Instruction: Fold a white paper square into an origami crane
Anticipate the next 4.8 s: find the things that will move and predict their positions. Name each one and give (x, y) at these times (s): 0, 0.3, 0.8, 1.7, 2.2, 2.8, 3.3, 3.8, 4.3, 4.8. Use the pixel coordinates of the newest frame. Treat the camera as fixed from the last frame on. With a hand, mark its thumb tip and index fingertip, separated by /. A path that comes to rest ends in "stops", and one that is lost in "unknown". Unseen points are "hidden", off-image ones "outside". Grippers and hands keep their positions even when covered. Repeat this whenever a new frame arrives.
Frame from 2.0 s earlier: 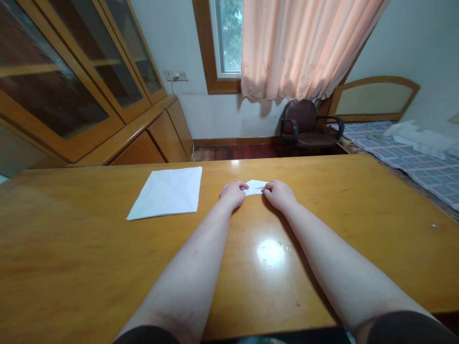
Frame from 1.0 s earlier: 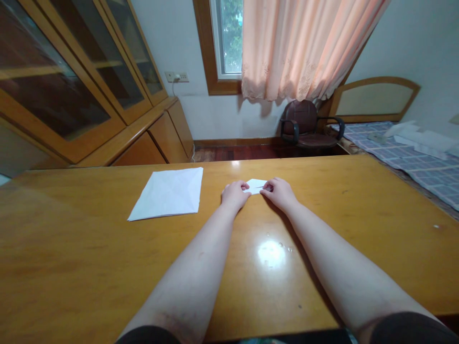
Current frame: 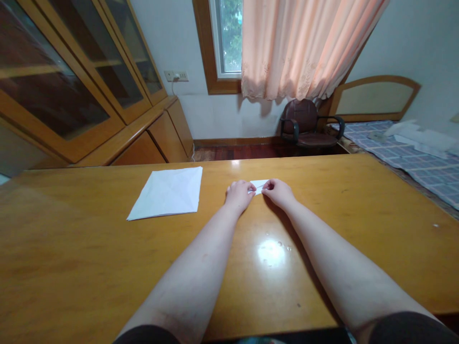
left hand: (254, 193)/(255, 191) (255, 194)/(262, 195) (256, 194)/(262, 194) (255, 192)/(263, 185) (255, 193)/(262, 188) (251, 191)/(258, 188) (247, 189)/(251, 182) (248, 190)/(252, 187) stops
right hand: (264, 191)/(264, 190) (268, 190)/(264, 186) (273, 186)/(269, 183) (261, 191)/(261, 186) (257, 194)/(261, 182) (264, 187)/(264, 185) (265, 188)/(260, 189) (260, 192)/(259, 187) stops

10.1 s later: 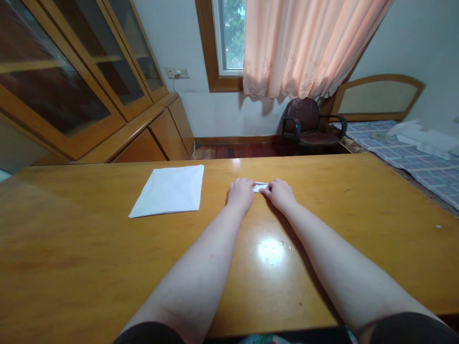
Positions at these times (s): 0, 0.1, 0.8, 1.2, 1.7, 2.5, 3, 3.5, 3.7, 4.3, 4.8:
left hand: (253, 186)/(253, 187) (257, 190)/(257, 191) (258, 198)/(258, 194) (260, 199)/(258, 192) (261, 200)/(259, 191) (268, 204)/(261, 190) (269, 206)/(262, 189) (267, 205)/(254, 191) (267, 205)/(253, 192) (254, 191)/(248, 188) (258, 191)/(257, 193)
right hand: (260, 189)/(267, 192) (260, 188)/(267, 192) (264, 188)/(270, 193) (263, 189)/(271, 192) (270, 185)/(273, 189) (266, 189)/(271, 191) (266, 189)/(271, 191) (266, 190)/(271, 191) (266, 190)/(271, 191) (266, 190)/(271, 191) (259, 191)/(263, 193)

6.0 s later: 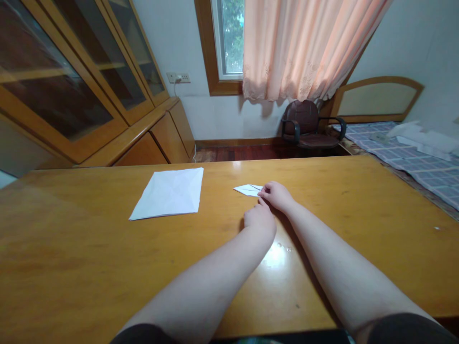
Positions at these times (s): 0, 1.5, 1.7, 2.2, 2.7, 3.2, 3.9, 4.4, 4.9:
left hand: (270, 213)/(261, 203) (264, 210)/(254, 194) (263, 210)/(256, 196) (261, 208)/(250, 196) (261, 207)/(252, 198) (261, 208)/(250, 196) (254, 190)/(244, 182) (256, 193)/(249, 184) (256, 193)/(250, 186)
right hand: (260, 193)/(263, 196) (259, 193)/(263, 195) (260, 194)/(263, 195) (262, 193)/(263, 192) (260, 196)/(264, 193) (273, 198)/(272, 193) (266, 187)/(265, 190) (265, 188)/(267, 189) (262, 192)/(263, 187)

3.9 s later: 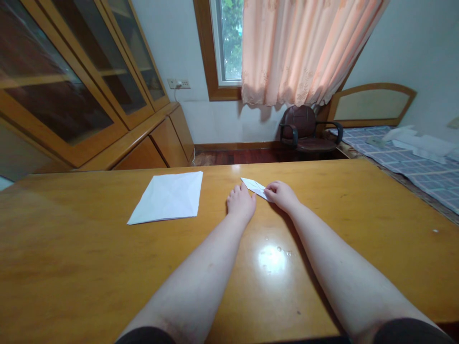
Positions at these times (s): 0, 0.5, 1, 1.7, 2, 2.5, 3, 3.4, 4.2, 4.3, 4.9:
left hand: (253, 194)/(243, 186) (255, 196)/(248, 188) (255, 196)/(249, 189) (254, 198)/(250, 185) (255, 196)/(253, 186) (259, 190)/(258, 190) (258, 188)/(259, 190) (260, 189)/(259, 189) (261, 194)/(261, 188) (261, 191)/(261, 188) (263, 190)/(261, 184)

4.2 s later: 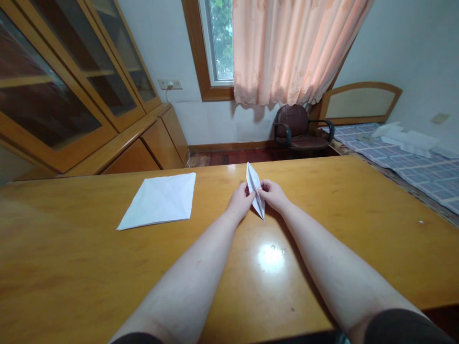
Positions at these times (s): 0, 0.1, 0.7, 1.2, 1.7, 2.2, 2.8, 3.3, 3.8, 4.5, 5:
left hand: (255, 193)/(255, 188) (255, 191)/(255, 188) (257, 189)/(255, 183) (256, 186)/(255, 189) (253, 186)/(251, 185) (255, 187)/(253, 184) (255, 188)/(255, 193) (252, 186)/(253, 191) (253, 186)/(253, 190) (256, 189)/(254, 189) (250, 185)/(250, 188)
right hand: (257, 191)/(257, 191) (256, 189)/(258, 191) (256, 187)/(257, 189) (257, 188)/(257, 187) (256, 189)/(255, 186) (255, 189)/(254, 186) (255, 185)/(256, 193) (261, 179)/(260, 189) (254, 189)/(259, 194) stops

